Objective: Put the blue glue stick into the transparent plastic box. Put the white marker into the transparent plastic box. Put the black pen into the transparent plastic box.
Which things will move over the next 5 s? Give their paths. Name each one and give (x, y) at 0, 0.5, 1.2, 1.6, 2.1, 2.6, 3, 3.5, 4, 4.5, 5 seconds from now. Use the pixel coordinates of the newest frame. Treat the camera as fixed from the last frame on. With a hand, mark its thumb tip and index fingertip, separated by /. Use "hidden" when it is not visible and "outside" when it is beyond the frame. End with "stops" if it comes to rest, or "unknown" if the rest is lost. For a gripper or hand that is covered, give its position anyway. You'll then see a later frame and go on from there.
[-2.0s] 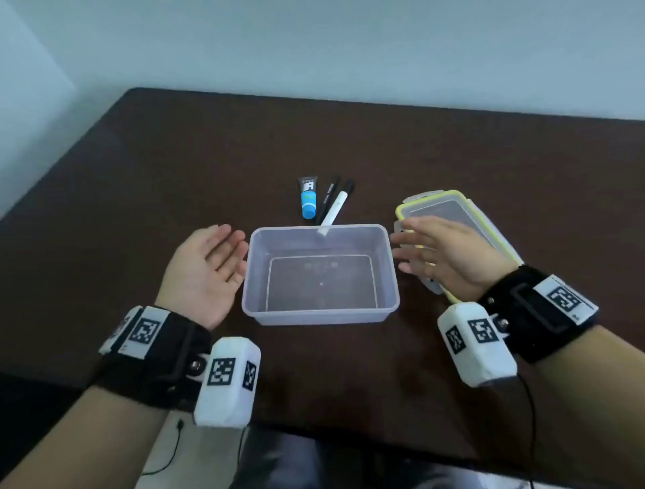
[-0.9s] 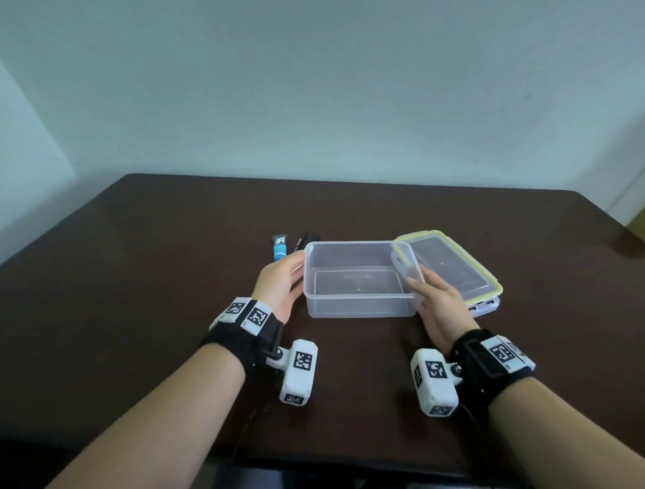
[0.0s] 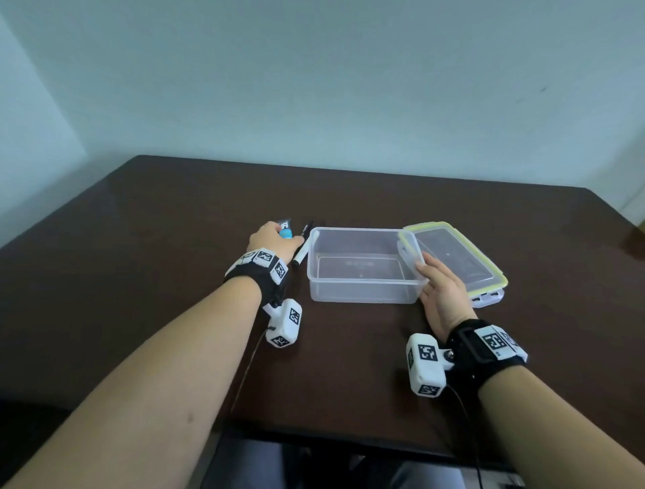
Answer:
blue glue stick: (285, 230) (287, 234) (355, 294) stops
white marker with black cap: (305, 247) (305, 247) (305, 247) (305, 247) (309, 238) (340, 212) (362, 277) (358, 282) stops
black pen: (303, 234) (303, 234) (303, 234) (303, 234) (303, 234) (303, 234) (303, 234) (303, 234) (307, 233) (311, 211) (358, 263)
left hand: (301, 236)/(283, 232) (284, 239)/(283, 242) (341, 248)/(348, 256) (299, 238)/(290, 227) (302, 254)/(297, 253) (311, 228)/(316, 220) (333, 267)/(340, 274) (309, 218)/(309, 221) (292, 255)/(297, 258) (278, 225)/(287, 218) (327, 250)/(338, 252)
right hand: (414, 266)/(412, 253) (413, 265)/(413, 254) (413, 276)/(412, 256) (412, 276)/(410, 254) (412, 276)/(410, 254) (412, 277)/(408, 255) (410, 280)/(407, 257) stops

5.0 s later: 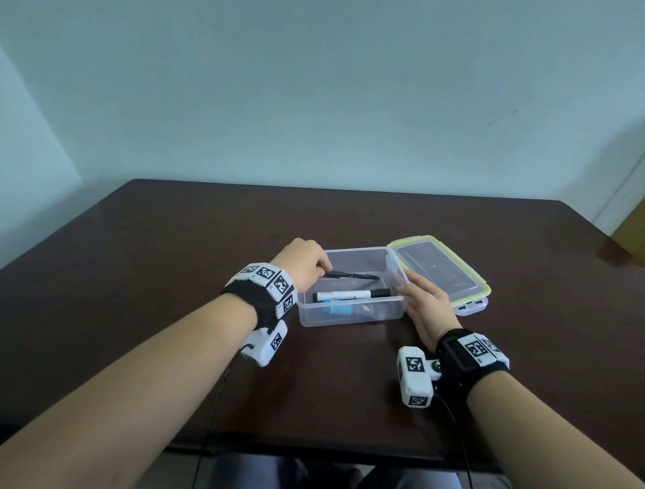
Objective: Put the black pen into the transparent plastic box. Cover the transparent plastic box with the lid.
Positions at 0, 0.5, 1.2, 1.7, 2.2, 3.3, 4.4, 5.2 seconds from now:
clear lid with yellow rim: (439, 272) (439, 272) (434, 271) (432, 247) (397, 198) (353, 269) (349, 268) (353, 274)
left hand: (321, 265)/(331, 266) (308, 262)/(292, 241) (307, 273)/(301, 266) (305, 263)/(301, 266) (276, 224)/(284, 235) (298, 267)/(293, 279) (305, 264)/(293, 275) (304, 270)/(297, 278)
right hand: (398, 291)/(395, 271) (397, 278)/(397, 270) (437, 312)/(467, 280) (458, 268)/(462, 262) (441, 223)/(435, 221) (399, 255)/(401, 249) (401, 262)/(397, 260) (406, 264)/(404, 262)

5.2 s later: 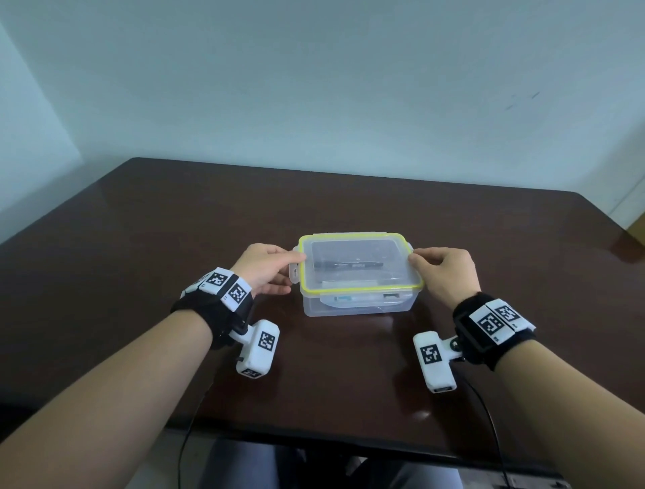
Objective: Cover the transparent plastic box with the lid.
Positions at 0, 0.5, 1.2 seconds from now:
left hand: (307, 257)/(300, 265) (303, 253)/(296, 271) (300, 243)/(293, 270)

